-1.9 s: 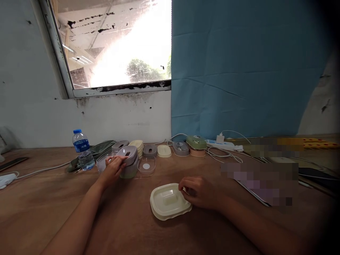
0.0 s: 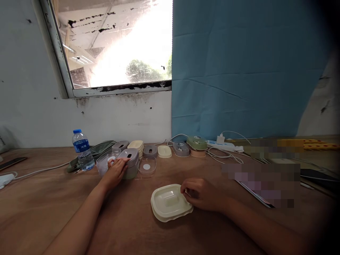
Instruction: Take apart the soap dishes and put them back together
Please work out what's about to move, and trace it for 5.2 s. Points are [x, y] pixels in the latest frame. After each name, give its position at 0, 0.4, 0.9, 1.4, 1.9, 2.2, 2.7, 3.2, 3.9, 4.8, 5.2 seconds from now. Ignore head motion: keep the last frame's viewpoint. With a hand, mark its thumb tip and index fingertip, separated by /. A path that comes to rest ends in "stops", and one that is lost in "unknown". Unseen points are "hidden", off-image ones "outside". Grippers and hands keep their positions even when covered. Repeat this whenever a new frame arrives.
cream soap dish base: [171, 202] [171, 202] [171, 202] [171, 202] [171, 202] [171, 202] [171, 202] [171, 202] [171, 202] [176, 184] [175, 162]
left hand: [126, 165]/[131, 160] [126, 165]/[131, 160] [125, 165]/[132, 159] [126, 165]/[132, 160] [125, 165]/[131, 159] [125, 165]/[131, 159] [126, 165]/[132, 158] [125, 165]/[131, 159] [126, 166]/[130, 158] [139, 176]/[147, 173] [139, 176]/[146, 174]
right hand: [187, 194]/[183, 194] [187, 194]/[183, 195] [187, 194]/[183, 195] [186, 193]/[182, 194] [187, 194]/[182, 194] [187, 194]/[183, 194] [187, 194]/[182, 194] [187, 194]/[182, 194] [187, 194]/[182, 194] [197, 195]/[190, 191] [183, 175]/[181, 172]

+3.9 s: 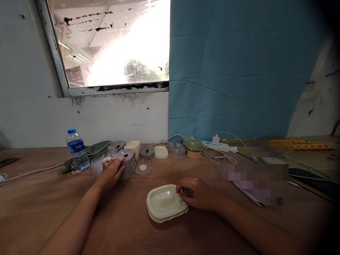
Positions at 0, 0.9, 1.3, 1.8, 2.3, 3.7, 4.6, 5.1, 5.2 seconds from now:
cream soap dish base: [167, 203] [172, 184] [171, 163] [160, 146] hidden [159, 149] stops
left hand: [122, 166]/[127, 159] [135, 177]/[143, 174] [135, 177]/[143, 175] stops
right hand: [183, 194]/[178, 195] [192, 195]/[186, 191] [179, 175]/[177, 173] [159, 154]/[159, 151] unknown

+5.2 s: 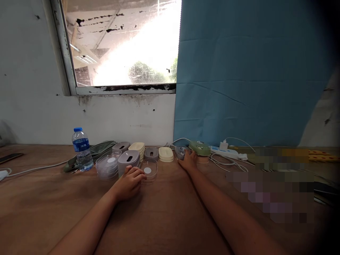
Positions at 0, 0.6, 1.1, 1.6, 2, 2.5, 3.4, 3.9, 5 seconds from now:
clear soap dish lid with sticker: [182, 150] [182, 151] [179, 150] [173, 187] [172, 198] [173, 194] [160, 169] [171, 189] [152, 163]
grey slotted soap dish tray: [181, 153] [181, 154] [178, 155] [172, 195] [171, 207] [173, 207] [176, 204] [176, 203] [177, 198]
cream soap dish base: hidden hidden hidden [171, 192] [170, 205] [172, 205] [175, 202] [174, 200] [175, 197]
left hand: [139, 182]/[147, 180] [139, 182]/[147, 181] [138, 182]/[147, 181] [151, 187]/[155, 175] [158, 225]/[168, 190] [162, 215]/[167, 188] [144, 176]/[148, 170] [157, 200]/[164, 188] [148, 179]/[156, 171]
right hand: [179, 159]/[185, 150] [178, 158]/[184, 152] [178, 161]/[186, 155] [186, 217]/[184, 190] [191, 232]/[182, 199] [193, 230]/[179, 190] [197, 223]/[181, 186] [196, 220]/[180, 188] [196, 219]/[183, 175]

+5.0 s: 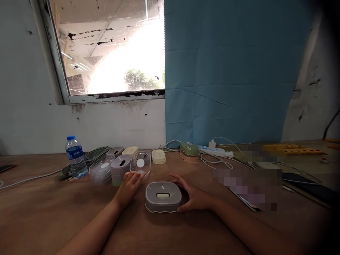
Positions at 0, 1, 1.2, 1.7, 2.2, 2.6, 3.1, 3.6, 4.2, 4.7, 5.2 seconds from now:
grey slotted soap dish tray: [163, 196] [163, 196] [163, 195] [165, 193] [160, 182] [154, 173] [164, 181] [165, 183] [150, 149] [143, 151] [143, 152]
cream soap dish base: [163, 196] [163, 195] [163, 196] [165, 194] [167, 205] [170, 197] [167, 197] stops
left hand: [139, 181]/[146, 173] [142, 180]/[145, 178] [141, 179]/[145, 176] [155, 216]/[161, 195] [150, 188]/[154, 189] [145, 178]/[148, 178] [153, 195]/[159, 185] [147, 185]/[152, 177] [139, 181]/[145, 177] [140, 179]/[146, 177] [141, 178]/[146, 177]
right hand: [181, 214]/[171, 175] [181, 214]/[169, 180] [181, 213]/[169, 179] [180, 209]/[172, 179] [186, 204]/[173, 173] [187, 207]/[175, 175] [182, 187]/[175, 171] [185, 193]/[176, 185] [152, 156]/[151, 153] [144, 155]/[144, 152] unknown

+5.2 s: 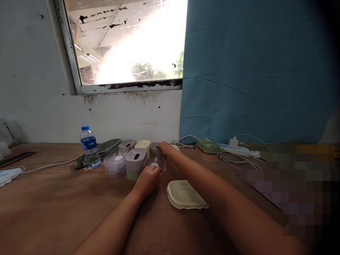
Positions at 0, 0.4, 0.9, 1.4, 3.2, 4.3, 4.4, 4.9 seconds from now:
cream soap dish base: [184, 195] [184, 195] [184, 195] [187, 194] [172, 148] [175, 148] stops
clear soap dish lid with sticker: [208, 142] [208, 142] [208, 142] [208, 142] [208, 142] [202, 150] [195, 164] [186, 193]
green slotted soap dish tray: [208, 146] [208, 146] [208, 146] [208, 146] [208, 146] [201, 154] [194, 168] [186, 203]
left hand: [158, 173]/[163, 173] [158, 173]/[163, 173] [157, 176]/[164, 174] [159, 177]/[165, 175] [159, 177]/[164, 176] [160, 180]/[166, 175] [165, 183]/[170, 173] [174, 219]/[180, 189]

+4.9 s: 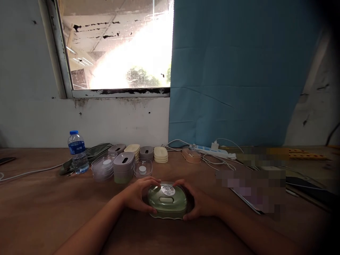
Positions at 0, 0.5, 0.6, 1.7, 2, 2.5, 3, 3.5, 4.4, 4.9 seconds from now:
clear soap dish lid with sticker: [167, 192] [164, 180] [163, 177] [176, 192] [177, 189] [146, 161] [145, 166] stops
green slotted soap dish tray: [167, 201] [168, 203] [170, 203] [178, 199] [178, 197] [176, 194] [176, 193] [175, 193] [169, 188] [175, 181]
cream soap dish base: [166, 200] [169, 202] [170, 202] [178, 212] [178, 210] [175, 193] [175, 192] [175, 193] [171, 204] [172, 204]
left hand: [155, 216]/[162, 188] [154, 184]/[155, 184] [153, 181]/[155, 181] [159, 195]/[166, 191] [161, 198]/[169, 195] [148, 171]/[152, 166] [146, 173]/[151, 166] [152, 179]/[155, 168] [162, 194]/[163, 189] [160, 195]/[161, 174]
right hand: [188, 222]/[175, 186] [192, 224]/[177, 175] [193, 225]/[177, 175] [199, 217]/[186, 183] [199, 214]/[185, 177] [196, 213]/[183, 172] [196, 214]/[181, 186] [197, 214]/[180, 184] [192, 219]/[177, 180] [191, 195]/[184, 181]

